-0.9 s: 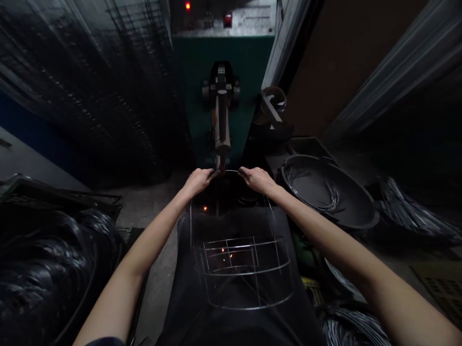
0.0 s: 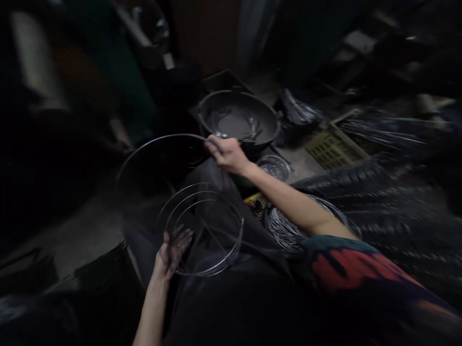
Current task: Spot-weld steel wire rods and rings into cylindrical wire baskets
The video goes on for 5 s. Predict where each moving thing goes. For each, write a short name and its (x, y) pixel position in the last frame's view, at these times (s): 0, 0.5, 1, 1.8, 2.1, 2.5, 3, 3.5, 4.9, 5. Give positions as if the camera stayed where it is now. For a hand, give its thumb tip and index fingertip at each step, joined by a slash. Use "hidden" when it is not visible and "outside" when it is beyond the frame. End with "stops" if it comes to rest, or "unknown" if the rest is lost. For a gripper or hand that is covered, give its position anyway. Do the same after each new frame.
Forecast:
steel wire basket with arched handle: (191, 213) (149, 205) (140, 197) (118, 204) (114, 204) (110, 202) (108, 204) (107, 202) (155, 197) (150, 198)
short steel wire piece: hidden hidden hidden (131, 162) (126, 163) (119, 159) hidden hidden hidden hidden
left hand: (167, 227)/(179, 225) (101, 222)/(122, 228) (84, 205)/(102, 203) (89, 206)/(94, 213) (86, 204)/(87, 212) (78, 200)/(83, 209) (70, 197)/(72, 210) (61, 196)/(62, 206) (139, 209)/(141, 209) (137, 211)/(137, 209)
right hand: (201, 145)/(201, 151) (270, 170)/(273, 167) (257, 168)/(258, 171) (129, 163)/(140, 163) (125, 165)/(137, 164) (122, 161)/(132, 161) (129, 156)/(139, 159) (107, 177)/(120, 178) (263, 174)/(267, 177) (264, 173)/(269, 177)

